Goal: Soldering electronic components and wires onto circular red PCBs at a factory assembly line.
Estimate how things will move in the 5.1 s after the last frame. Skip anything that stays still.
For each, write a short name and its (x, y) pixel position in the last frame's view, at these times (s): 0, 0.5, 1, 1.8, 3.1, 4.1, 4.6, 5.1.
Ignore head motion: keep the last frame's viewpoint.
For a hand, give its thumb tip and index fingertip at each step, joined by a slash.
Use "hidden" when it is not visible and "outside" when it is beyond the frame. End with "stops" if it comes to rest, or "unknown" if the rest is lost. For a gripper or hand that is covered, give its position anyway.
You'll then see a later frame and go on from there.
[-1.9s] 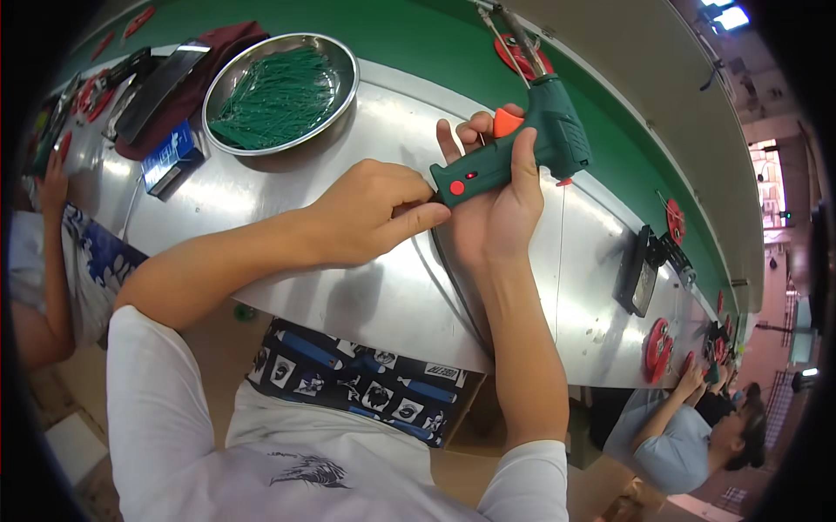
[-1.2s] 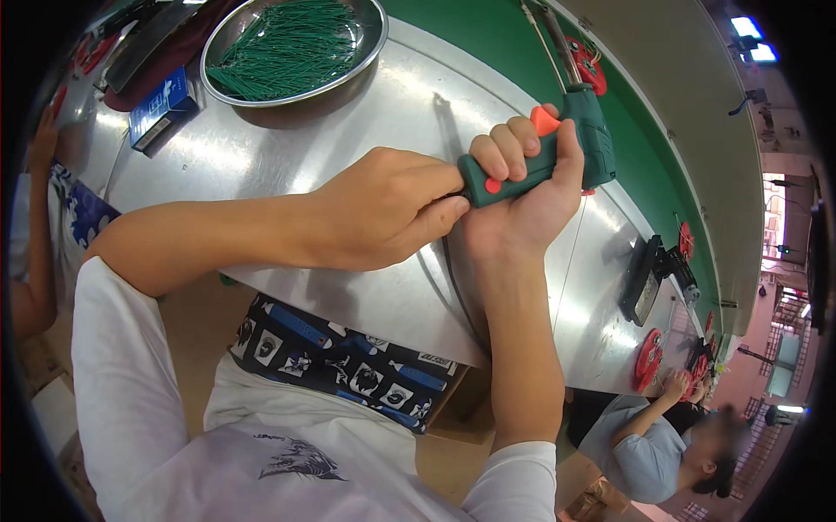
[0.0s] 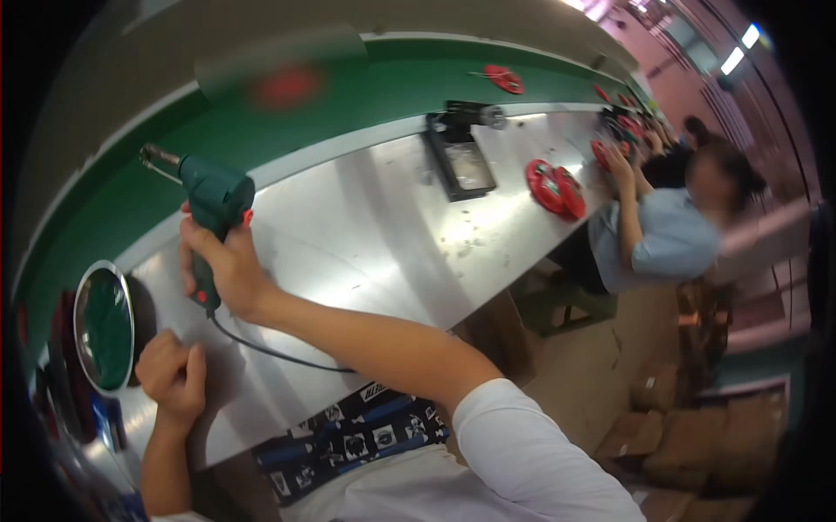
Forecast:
green soldering gun: (214, 196) (276, 149) (279, 132) (292, 120) (305, 103) (314, 104) (312, 119) (308, 132)
left hand: (196, 343)/(193, 361) (305, 440)/(300, 454) unknown
right hand: (189, 220)/(189, 211) (246, 162)/(246, 157) (266, 151)/(264, 151) (270, 130)/(262, 148) (289, 106)/(282, 125) (305, 102)/(297, 125) (292, 127)/(287, 139) (284, 143)/(280, 153)

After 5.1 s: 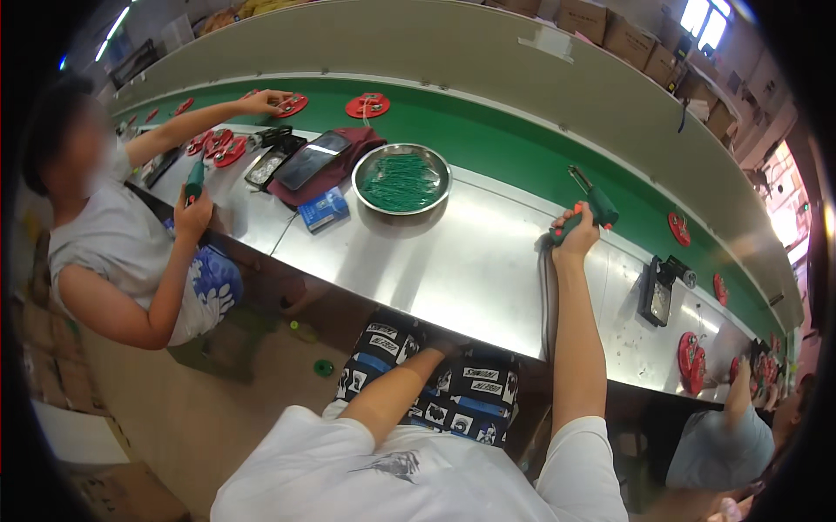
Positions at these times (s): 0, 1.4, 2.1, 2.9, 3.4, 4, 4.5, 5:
green soldering gun: (600, 207) (604, 227) (599, 227) (602, 226) (600, 223) (607, 227) (618, 232) (611, 224)
red disc with circuit board: (368, 106) (368, 106) (368, 106) (368, 106) (368, 106) (368, 106) (368, 106) (490, 136)
left hand: (474, 348)/(472, 337) (505, 49)/(520, 12) (554, 111)/(554, 93) (406, 96)/(425, 89) (414, 109)/(433, 100) (500, 94)/(485, 109) (579, 80)/(557, 90) (499, 141)/(488, 139)
right hand: (584, 202)/(577, 205) (582, 219)/(583, 216) (581, 221)/(579, 218) (586, 223)/(584, 221) (584, 219)/(581, 219) (592, 222)/(587, 219) (600, 225)/(599, 222) (594, 214)/(591, 214)

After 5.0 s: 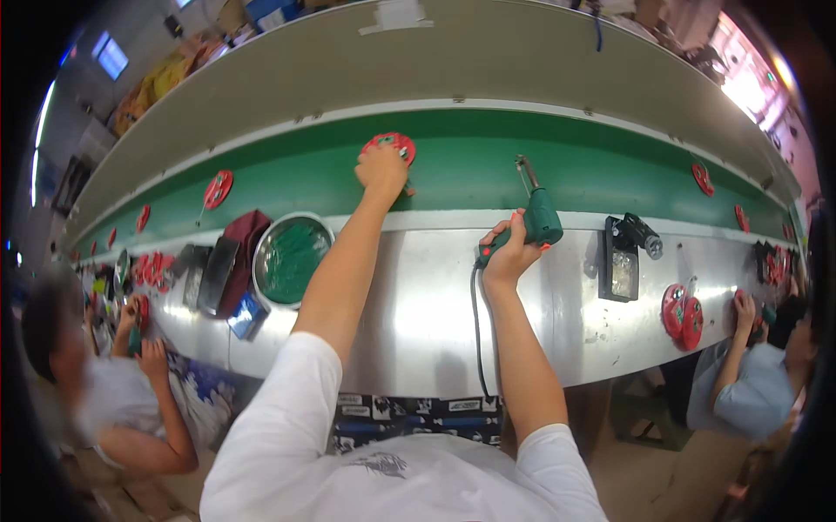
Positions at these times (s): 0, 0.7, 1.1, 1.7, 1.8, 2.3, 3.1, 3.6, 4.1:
green soldering gun: (541, 218) (562, 222) (558, 218) (558, 215) (559, 217) (505, 324) (491, 328) (504, 318) (502, 323)
red disc with circuit board: (389, 149) (363, 286) stops
short green wire: hidden hidden hidden (295, 216) (289, 211) (390, 287) (392, 279) (392, 276) (386, 271)
left hand: (398, 154)/(387, 155) (349, 251)/(345, 241) (312, 235)/(308, 232) (292, 218)/(291, 214) (292, 218)/(293, 210) (389, 298)/(385, 297) (388, 291)/(385, 290) (386, 290)/(383, 289) (380, 281)/(379, 279)
right hand: (515, 215)/(515, 212) (542, 216)/(534, 220) (539, 216)/(532, 217) (538, 216)/(532, 215) (539, 217)/(532, 216) (481, 336)/(484, 306) (471, 348)/(466, 326) (484, 340)/(487, 311) (479, 345)/(486, 312)

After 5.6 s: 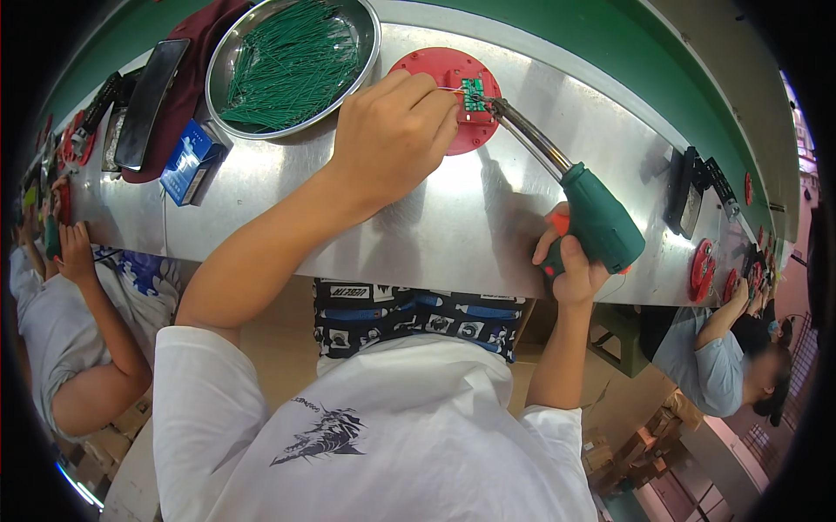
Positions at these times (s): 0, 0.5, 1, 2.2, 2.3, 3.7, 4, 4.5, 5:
green soldering gun: (601, 218) (599, 216) (601, 215) (604, 221) (603, 220) (630, 220) (668, 250) (668, 274) (668, 266)
red disc with circuit board: (447, 98) (447, 98) (447, 98) (447, 98) (447, 98) (447, 98) (455, 100) outside (620, 13)
red disc with circuit board: outside outside outside outside outside outside outside outside (616, 54)
left hand: (451, 110)/(439, 115) (446, 111)/(437, 115) (445, 108)/(447, 100) (445, 119)/(439, 120) (446, 118)/(438, 119) (446, 112)/(438, 113) (441, 108)/(438, 108) outside (632, 45)/(618, 37)
right hand: (564, 240)/(570, 195) (564, 238)/(570, 195) (563, 237)/(571, 193) (570, 241)/(574, 197) (568, 242)/(572, 198) (596, 225)/(603, 197) (645, 247)/(648, 230) (657, 267)/(649, 249) (659, 261)/(647, 244)

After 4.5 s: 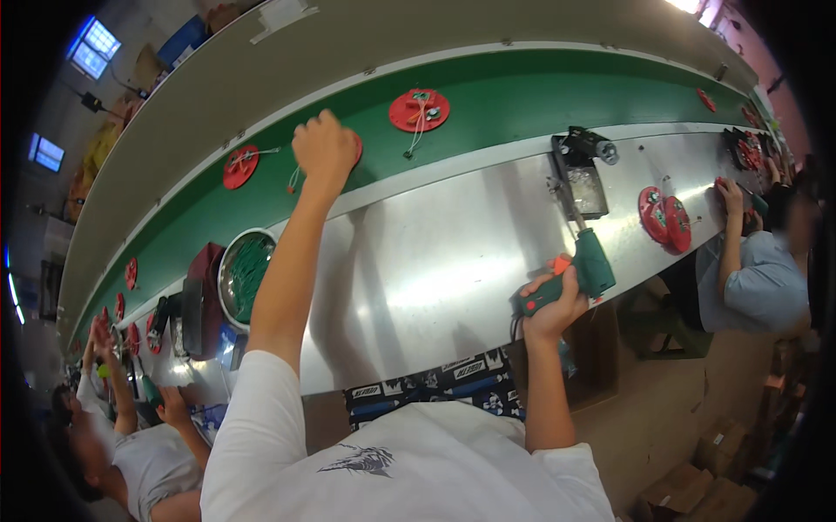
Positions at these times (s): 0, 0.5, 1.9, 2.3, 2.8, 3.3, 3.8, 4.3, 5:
green soldering gun: (592, 262) (586, 257) (532, 263) (487, 298) (481, 291) (477, 293) (487, 283) stops
red disc with circuit board: (340, 150) (336, 167) stops
red disc with circuit board: (418, 110) (440, 130) (357, 284) stops
short green wire: hidden hidden (296, 298) (360, 282) (364, 279) stops
left hand: (341, 127)/(330, 129) (420, 127)/(415, 127) (296, 302)/(291, 297) (358, 293)/(355, 291) (362, 291)/(358, 284) stops
right hand: (572, 267)/(559, 257) (571, 260)/(554, 255) (513, 284)/(506, 263) (469, 328)/(463, 297) (469, 321)/(456, 301) (465, 324)/(457, 294) (471, 312)/(467, 283) (465, 315)/(455, 294) (471, 315)/(461, 288)

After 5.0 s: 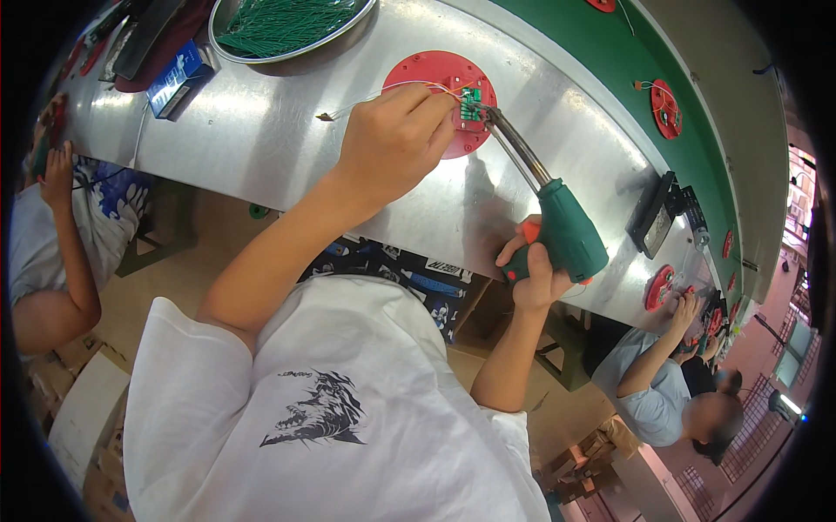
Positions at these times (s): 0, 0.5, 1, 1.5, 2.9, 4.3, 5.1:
green soldering gun: (570, 231) (565, 225) (581, 227) (579, 224) (559, 230) (606, 321) (612, 300)
red disc with circuit board: (440, 103) (440, 103) (440, 103) (440, 103) (440, 103) (573, 2) outside
red disc with circuit board: (601, 4) (601, 4) (601, 4) (601, 4) (601, 4) (601, 4) (711, 137)
left hand: (441, 115)/(449, 103) (441, 114)/(448, 104) (442, 114)/(449, 104) (436, 115)/(440, 105) (443, 122)/(446, 113) (582, 30)/(626, 10) (638, 93)/(637, 85)
right hand: (535, 245)/(546, 211) (531, 240)/(540, 206) (549, 240)/(558, 204) (553, 237)/(559, 204) (521, 246)/(534, 209) (587, 293)/(603, 286) (590, 279)/(603, 277)

